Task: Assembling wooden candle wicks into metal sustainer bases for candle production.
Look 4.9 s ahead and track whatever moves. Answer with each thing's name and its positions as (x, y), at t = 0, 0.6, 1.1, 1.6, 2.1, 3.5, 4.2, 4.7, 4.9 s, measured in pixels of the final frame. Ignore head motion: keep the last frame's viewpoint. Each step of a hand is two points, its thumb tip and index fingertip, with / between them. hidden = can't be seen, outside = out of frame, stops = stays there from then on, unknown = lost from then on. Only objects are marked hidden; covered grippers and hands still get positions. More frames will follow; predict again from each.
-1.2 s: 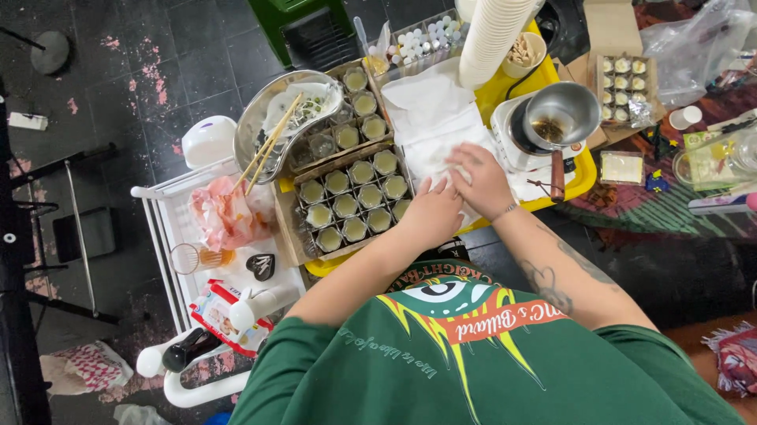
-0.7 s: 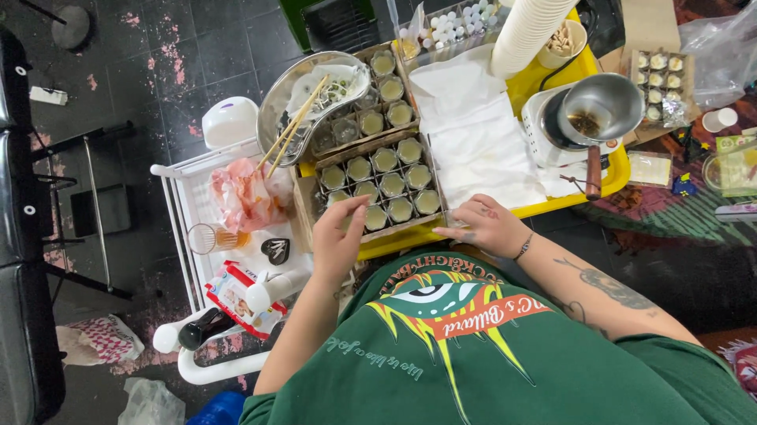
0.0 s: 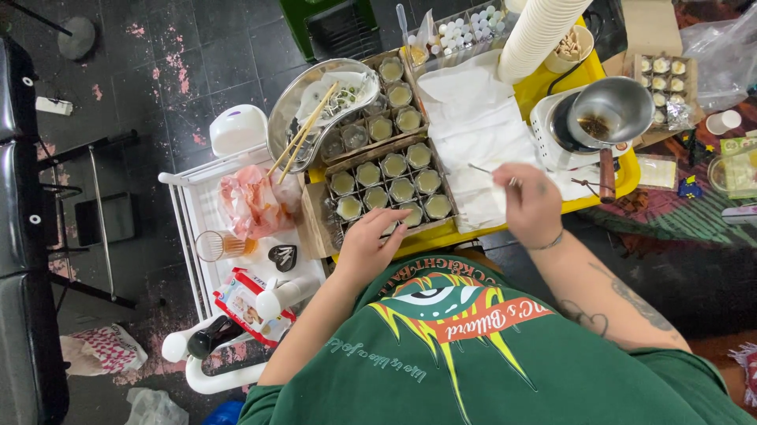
thin metal tweezers: (486, 171) hidden hidden hidden hidden hidden (381, 52) stops
left hand: (404, 228)/(407, 212) (388, 225)/(390, 210) (367, 226)/(370, 212) (367, 222)/(370, 208) (367, 220)/(368, 206) (369, 220)/(370, 206) (369, 222)/(370, 208) stops
right hand: (502, 183)/(499, 178) (468, 50)/(462, 60) (399, 19)/(399, 28) (389, 19)/(392, 28) (377, 34)/(379, 41) (375, 34)/(378, 44) (378, 33)/(384, 44) (387, 27)/(391, 41) (391, 24)/(394, 37)

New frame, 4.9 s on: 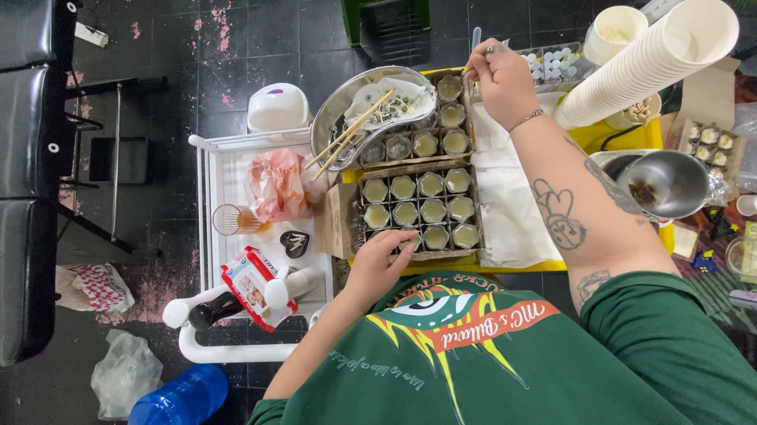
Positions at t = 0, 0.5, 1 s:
thin metal tweezers: (461, 73) (460, 102) (471, 103)
right hand: (477, 53)/(475, 65) (477, 86)/(476, 94) (483, 83)/(482, 96)

